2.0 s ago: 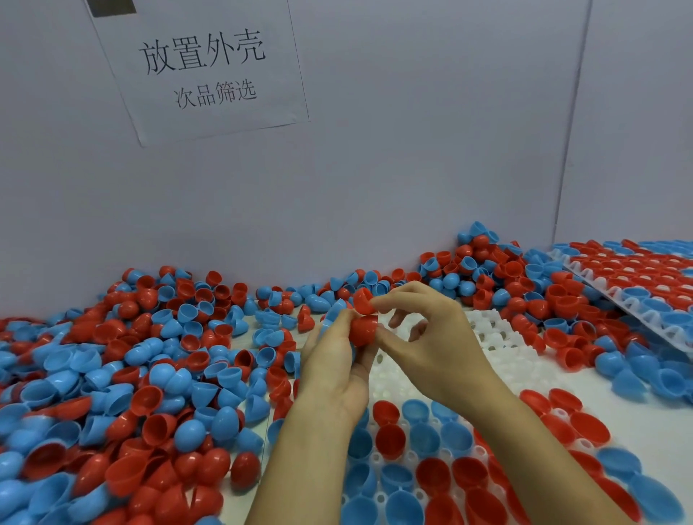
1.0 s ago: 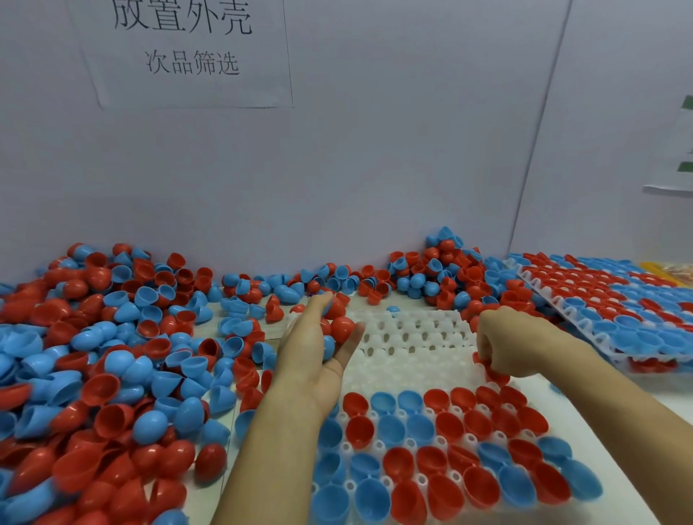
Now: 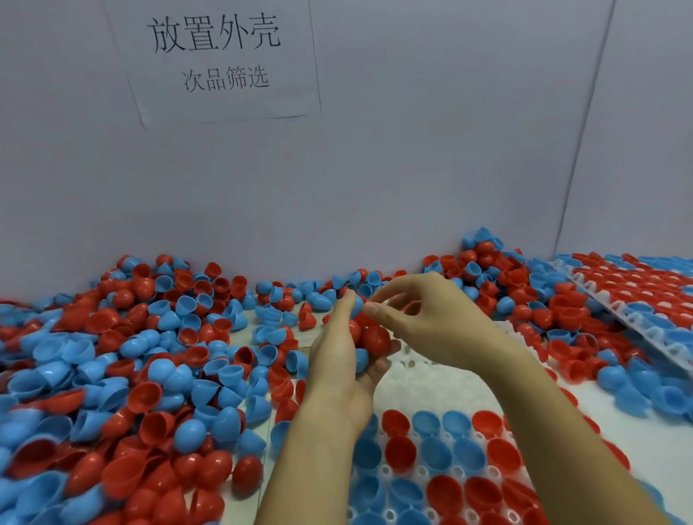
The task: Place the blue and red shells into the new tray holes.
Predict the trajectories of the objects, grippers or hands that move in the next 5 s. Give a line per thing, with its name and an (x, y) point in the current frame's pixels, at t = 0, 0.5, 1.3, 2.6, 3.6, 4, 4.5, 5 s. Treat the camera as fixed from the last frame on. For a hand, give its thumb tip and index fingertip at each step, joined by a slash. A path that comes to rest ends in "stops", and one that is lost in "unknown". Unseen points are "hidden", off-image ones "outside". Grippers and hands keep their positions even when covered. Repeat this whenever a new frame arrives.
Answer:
handful of red and blue shells: (367, 339) (360, 350) (379, 345) (381, 352) (375, 352) (370, 348) (370, 350) (371, 354)
red shell: (551, 381) (572, 389) stops
red shell: (366, 317) (387, 310) (394, 320) (529, 390) (526, 382) (525, 378) hidden hidden
red shell: hidden hidden hidden hidden hidden hidden (391, 306) (423, 295)
left hand: (357, 288)/(377, 302) (346, 288)/(363, 303) (383, 301)/(388, 304) (394, 307)/(382, 313) (370, 291)/(391, 305) (374, 300)/(385, 309) (365, 306)/(380, 313) (366, 306)/(369, 319)
right hand: (361, 302)/(363, 303) (400, 283)/(400, 266) (388, 299)/(387, 296) (521, 371)/(506, 363) (375, 340)/(378, 322) (368, 329)/(368, 308) (386, 301)/(386, 306) (417, 290)/(421, 294)

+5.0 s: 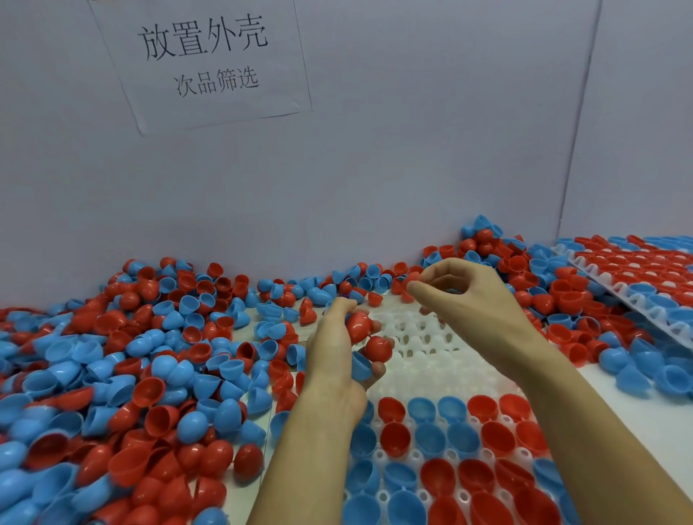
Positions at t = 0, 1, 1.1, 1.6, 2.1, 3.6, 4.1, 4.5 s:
handful of red and blue shells: (365, 343) (380, 342) (378, 344) (357, 340) (371, 351) (384, 355) (385, 352) (376, 341)
red shell: (413, 283) (405, 319) (410, 365) (415, 386) (396, 332) hidden hidden hidden
left hand: (359, 297)/(363, 309) (391, 296)/(388, 306) (383, 300)/(392, 311) (353, 296)/(362, 308) (371, 303)/(376, 315) (385, 277)/(408, 304) (380, 283)/(391, 306) (372, 287)/(378, 304)
right hand: (406, 278)/(411, 282) (417, 302)/(412, 262) (418, 305)/(407, 263) (409, 365)/(401, 349) (394, 326)/(392, 322) (379, 308)/(368, 293) (387, 317)/(368, 310) (395, 297)/(390, 291)

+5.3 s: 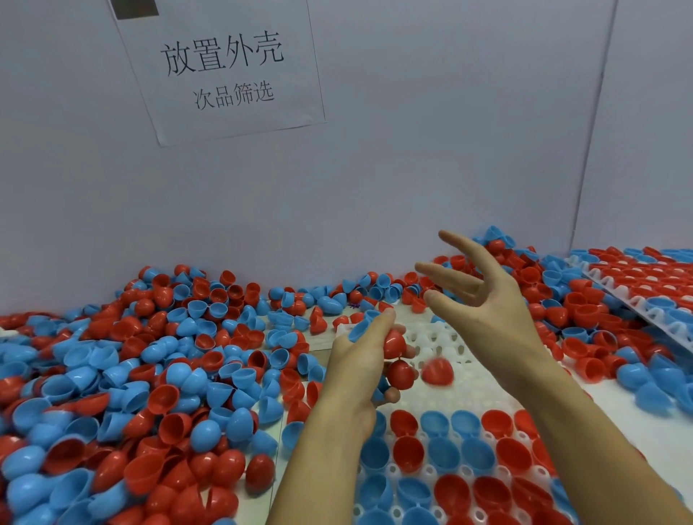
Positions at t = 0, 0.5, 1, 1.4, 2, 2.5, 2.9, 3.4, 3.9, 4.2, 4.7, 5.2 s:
handful of red and blue shells: (395, 359) (391, 357) (392, 357) (393, 357) (394, 358) (390, 356) (390, 357) (392, 357) (392, 357) (392, 355) (402, 371) (389, 350)
red shell: (437, 372) (492, 479) (479, 460) (430, 318) (425, 342) (418, 360) (424, 349) (414, 319) (199, 261) outside hidden hidden
blue shell: (362, 327) (357, 325) (358, 325) (360, 326) (361, 328) (355, 326) (356, 326) (358, 325) (355, 327) (355, 325) (379, 322) (402, 321)
left hand: (393, 302)/(403, 325) (390, 307)/(394, 324) (391, 308)/(397, 324) (390, 309)/(390, 320) (389, 308)/(385, 320) (385, 310)/(382, 323) (383, 308)/(378, 322) (385, 307)/(380, 317) (382, 306)/(379, 319) (384, 307)/(379, 320) (417, 299)/(425, 324) (379, 291)/(390, 304)
right hand: (424, 291)/(438, 230) (453, 385)/(446, 386) (460, 444)/(462, 446) (421, 317)/(424, 301) (429, 297)/(455, 219) (435, 323)/(419, 308) (409, 353)/(404, 334) (405, 312)/(394, 301) (404, 300)/(419, 230) (412, 299)/(407, 263) (408, 318)/(391, 302) (404, 323)/(400, 306)

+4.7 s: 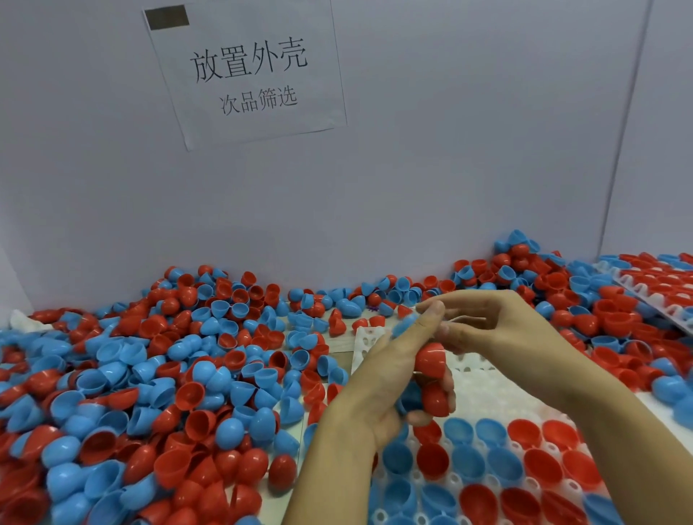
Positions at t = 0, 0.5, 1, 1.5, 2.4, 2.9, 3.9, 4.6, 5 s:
handful of red and blue shells: (427, 377) (412, 354) (446, 383) (407, 355) (412, 366) (419, 375) (411, 363) hidden hidden
blue shell: (405, 326) (429, 326) (471, 325) (539, 393) (544, 406) (544, 406) (544, 406) hidden hidden
red shell: hidden hidden hidden (412, 367) (424, 338) (429, 338) (505, 366) (498, 385) (498, 385)
left hand: (443, 304)/(450, 329) (403, 295)/(412, 308) (464, 323)/(470, 299) (390, 306)/(411, 315) (401, 299)/(422, 305) (401, 301)/(417, 296) (413, 346)/(424, 312) (320, 297)/(319, 297) (410, 341)/(425, 341)
right hand: (434, 322)/(416, 306) (429, 327)/(424, 310) (464, 330)/(454, 342) (538, 390)/(526, 381) (421, 329)/(422, 321) (419, 344)/(417, 334) (502, 361)/(490, 355) (513, 387)/(495, 378) (516, 383)/(498, 376)

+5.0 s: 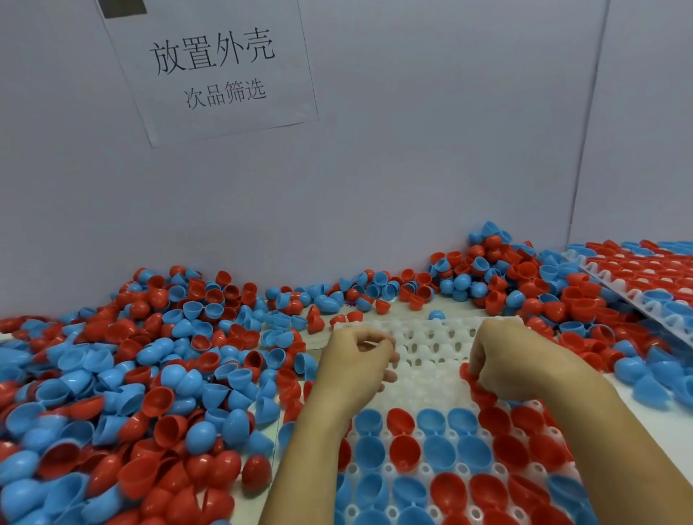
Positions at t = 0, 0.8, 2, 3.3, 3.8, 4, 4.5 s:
handful of blue shells: hidden hidden hidden hidden hidden (374, 304) (405, 339)
left hand: (384, 335)/(397, 334) (294, 321)/(293, 314) (271, 314)/(266, 305) unknown

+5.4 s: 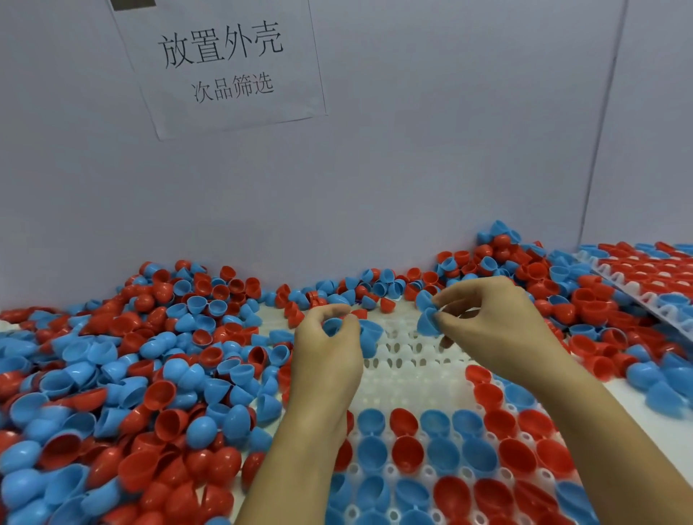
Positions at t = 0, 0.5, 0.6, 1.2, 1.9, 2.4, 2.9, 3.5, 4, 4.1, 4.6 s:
handful of blue shells: (361, 334) (376, 335) (377, 337) (367, 326) (379, 360) (377, 361) (385, 357) (374, 335) (371, 353) (373, 356) (384, 350)
blue shell: (429, 318) (449, 372) (449, 373) (449, 373) (449, 373) (449, 373) (449, 373) hidden hidden hidden hidden
blue shell: hidden hidden hidden (394, 334) (404, 325) (386, 307) (411, 316) (422, 376) stops
left hand: (351, 306)/(354, 294) (363, 309)/(373, 296) (364, 310)/(374, 298) (362, 312)/(382, 297) (397, 288)/(400, 302) (394, 295)/(390, 288) (384, 298)/(386, 301) (346, 324)/(357, 311) (364, 311)/(372, 315) (366, 312)/(372, 314) (377, 301)/(378, 316)
right hand: (434, 312)/(426, 302) (458, 374)/(449, 369) (440, 345)/(433, 333) (391, 325)/(385, 324) (410, 317)/(386, 309) (393, 301)/(383, 305) (414, 309)/(406, 300) (410, 359)/(401, 354) (378, 343)/(368, 346) (378, 346)/(371, 339) (385, 337)/(375, 334)

